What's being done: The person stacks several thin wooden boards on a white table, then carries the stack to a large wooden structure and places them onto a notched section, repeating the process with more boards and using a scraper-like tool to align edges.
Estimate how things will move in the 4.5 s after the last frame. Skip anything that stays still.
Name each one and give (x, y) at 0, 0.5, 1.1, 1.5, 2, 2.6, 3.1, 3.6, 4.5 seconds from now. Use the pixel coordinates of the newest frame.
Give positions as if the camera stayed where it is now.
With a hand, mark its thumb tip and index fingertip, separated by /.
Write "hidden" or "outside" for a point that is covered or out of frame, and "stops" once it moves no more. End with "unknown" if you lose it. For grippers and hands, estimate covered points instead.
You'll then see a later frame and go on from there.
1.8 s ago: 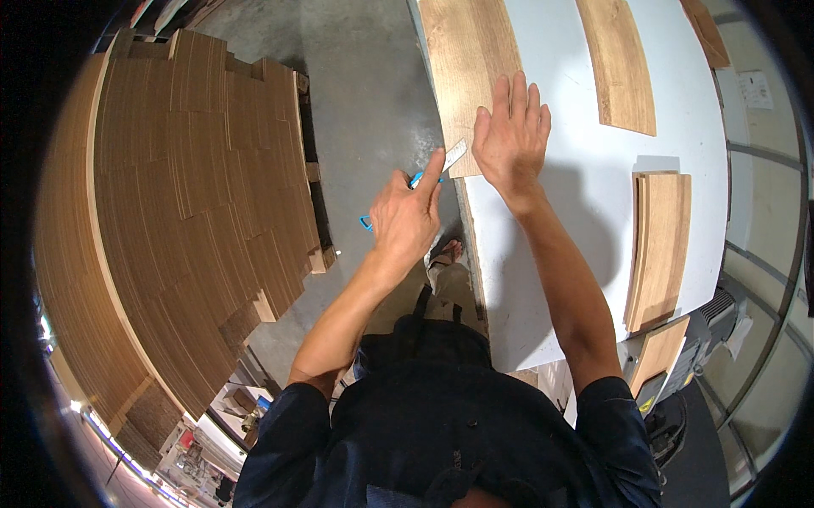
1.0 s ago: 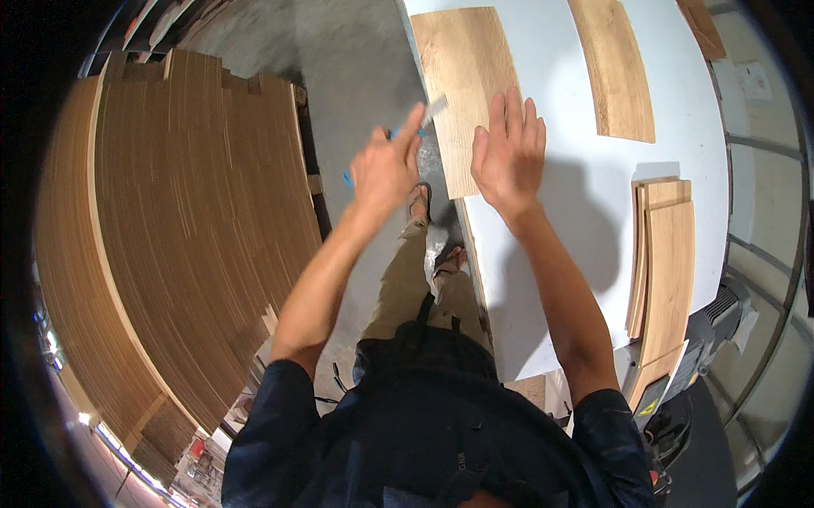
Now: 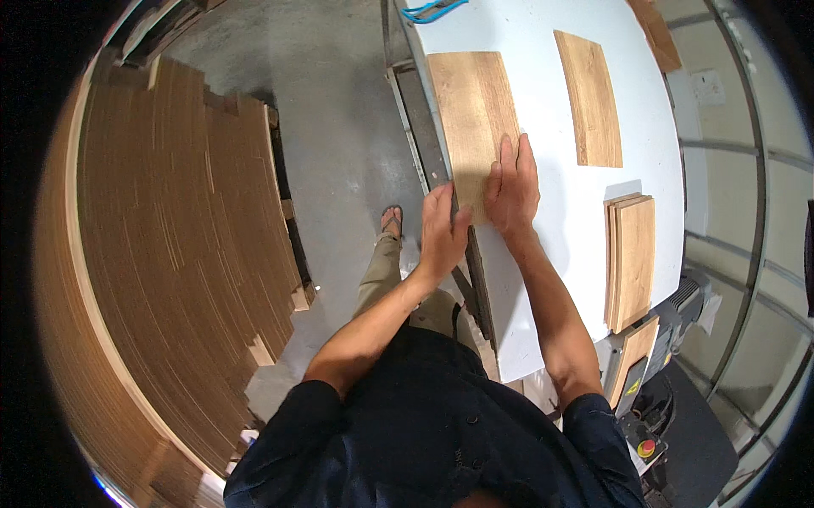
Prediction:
thin wood-grain board: (476, 131) (516, 243) (389, 318) (280, 457) (230, 500) (160, 499) hidden hidden hidden
left hand: (465, 210)/(452, 183) (487, 295)/(482, 303) (373, 380)/(373, 366) (311, 468)/(308, 458) (264, 496)/(261, 491) (187, 491)/(179, 484) (151, 487)/(146, 496) unknown
right hand: (498, 167)/(507, 141) (527, 282)/(548, 265) (429, 347)/(419, 326) (318, 479)/(309, 474) outside/(231, 506) (170, 507)/(162, 505) unknown

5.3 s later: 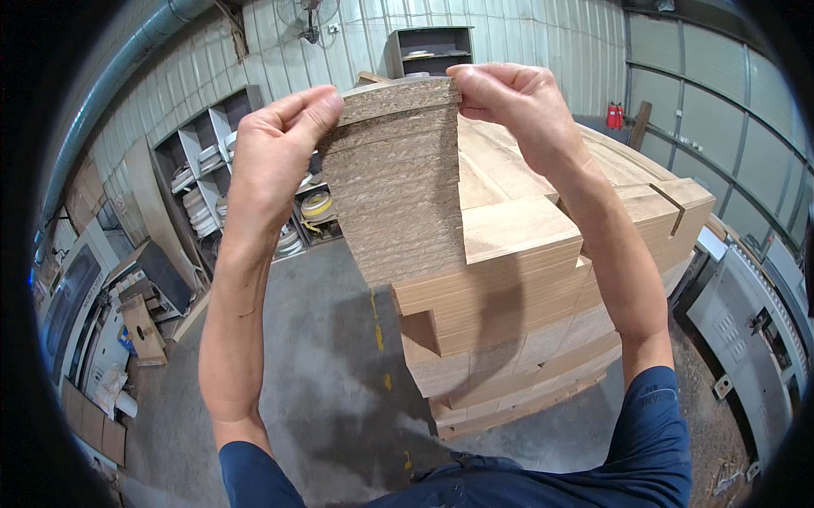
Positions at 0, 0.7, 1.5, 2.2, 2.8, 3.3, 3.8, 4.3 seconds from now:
thin wood-grain board: (397, 93) (415, 77) (484, 150) (484, 135) (484, 135) (487, 130) (485, 129) (496, 132)
left hand: (337, 98)/(332, 95) (314, 67)/(324, 87) (279, 150)/(313, 132) (275, 163)/(312, 138) (276, 168)/(319, 137) unknown
right hand: (457, 74)/(450, 82) (446, 48)/(446, 56) (525, 160)/(526, 159) (531, 162)/(514, 152) stops

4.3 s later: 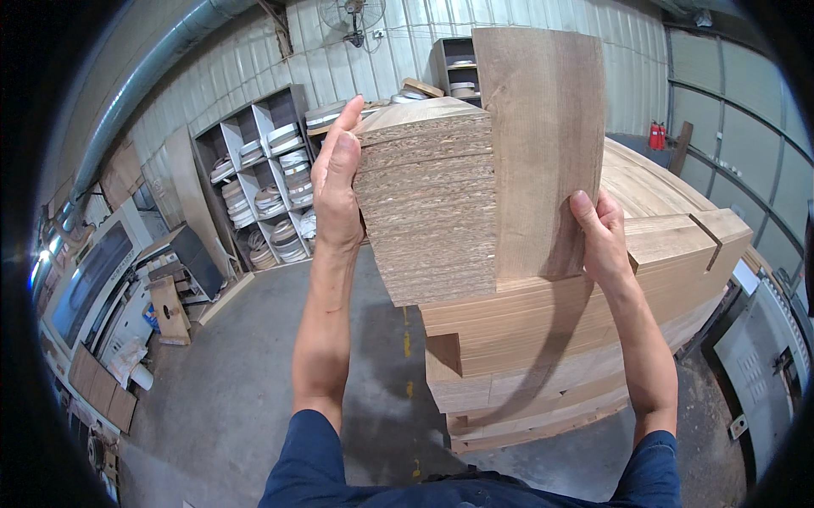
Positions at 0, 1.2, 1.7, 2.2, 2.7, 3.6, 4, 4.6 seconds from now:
thin wood-grain board: (542, 155) (485, 125) (480, 125) (481, 126) (480, 125) (482, 119) (482, 118) (497, 128)
left hand: (346, 132)/(364, 104) (326, 227)/(336, 209) unknown
right hand: (577, 194)/(562, 179) (504, 135)/(500, 127) (499, 143)/(496, 134) (501, 141)/(498, 134) (501, 143)/(498, 135) (503, 146)/(498, 133) (503, 144)/(498, 134) (521, 153)/(514, 146)

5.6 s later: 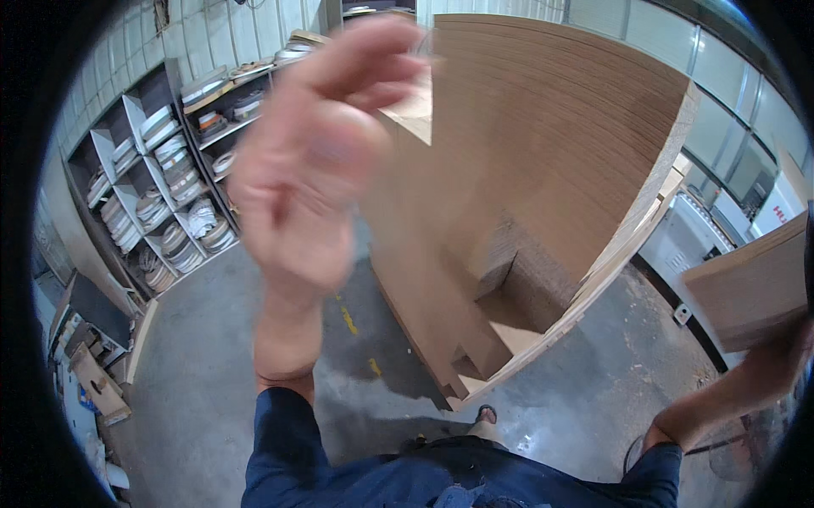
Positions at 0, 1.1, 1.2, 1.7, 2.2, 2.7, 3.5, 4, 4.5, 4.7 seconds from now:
thin wood-grain board: hidden (454, 65) (459, 65) (459, 61) (460, 63) (460, 66) (456, 57) (455, 58) (458, 53) (436, 20)
left hand: (343, 133)/(385, 23) (426, 44)/(442, 42) (429, 43)/(445, 43) (427, 59)/(446, 59) (430, 62)/(448, 60) (431, 61)/(450, 59) (424, 62)/(445, 61) (422, 60)/(444, 61) (425, 59)/(447, 58) (405, 28)/(420, 22)

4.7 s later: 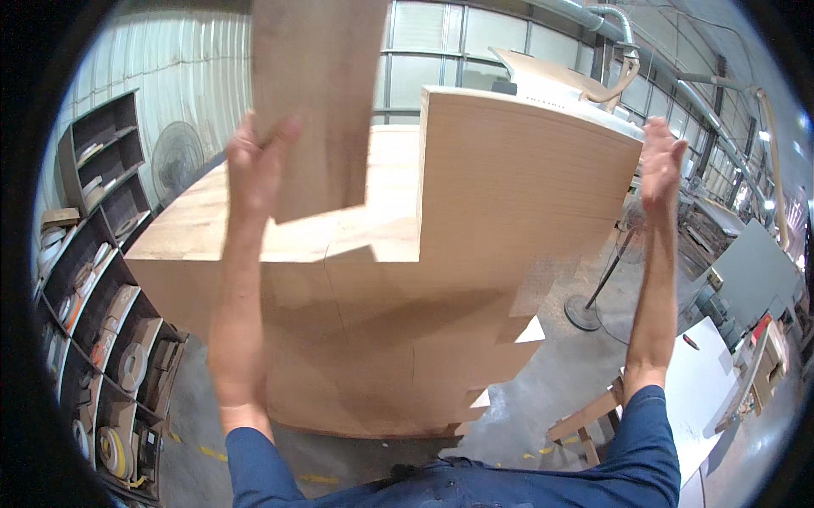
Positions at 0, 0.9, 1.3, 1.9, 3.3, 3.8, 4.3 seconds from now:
thin wood-grain board: (318, 95) (531, 51) (527, 96) (538, 101) (536, 101) (538, 93) hidden
left hand: (298, 115)/(287, 104) (431, 64)/(413, 38) (407, 74)/(403, 69) (427, 89)/(408, 74) (432, 86)/(421, 74) (395, 108)/(373, 73) (568, 383)/(564, 382)
right hand: (677, 137)/(654, 116) (629, 70)/(623, 78) (617, 101)/(605, 121) (634, 135)/(629, 129) (636, 138)/(634, 131) (653, 147)/(646, 137) (644, 304)/(638, 301)

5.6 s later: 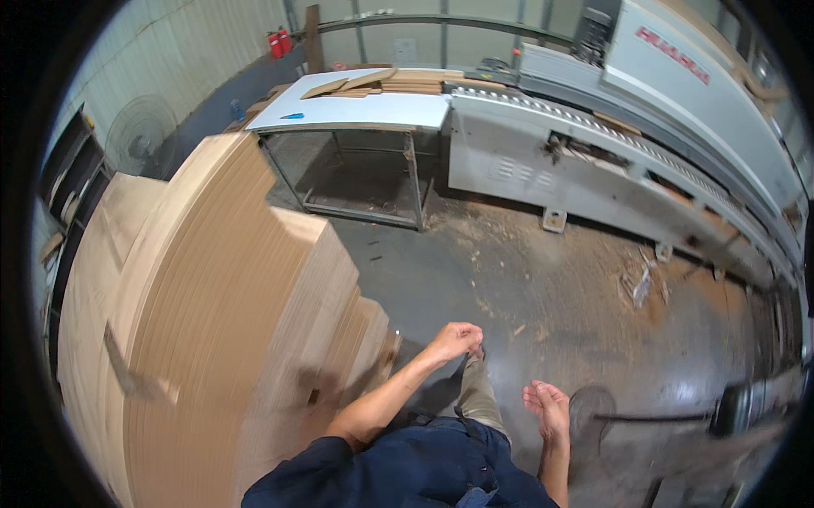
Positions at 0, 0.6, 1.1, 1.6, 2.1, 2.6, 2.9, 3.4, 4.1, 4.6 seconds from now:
thin wood-grain board: (326, 88) (326, 88) (326, 88) (324, 90) (322, 106) (327, 100) (327, 102) hidden hidden hidden
thin wood-grain board: (369, 79) (369, 79) (369, 79) (369, 79) (369, 79) (369, 79) (332, 88) (333, 98) (333, 104) hidden
thin wood-grain board: hidden hidden hidden hidden hidden (367, 82) (367, 82) (367, 82) (371, 81) (331, 106)
left hand: (479, 339)/(482, 339) (424, 195)/(426, 201) (337, 135)/(334, 138) (294, 127)/(291, 122) (311, 125)/(322, 113) (314, 120)/(324, 110) (322, 107)/(336, 89) (325, 127)/(341, 109) (360, 97)/(374, 80) (321, 125)/(338, 105)
right hand: (540, 386)/(532, 384) (431, 140)/(425, 143) (366, 93)/(368, 98) (334, 95)/(333, 107) (340, 118)/(347, 122) (349, 111)/(364, 104) (350, 113)/(363, 106) (323, 104)/(338, 99) (353, 105)/(367, 102) (344, 107)/(360, 103)

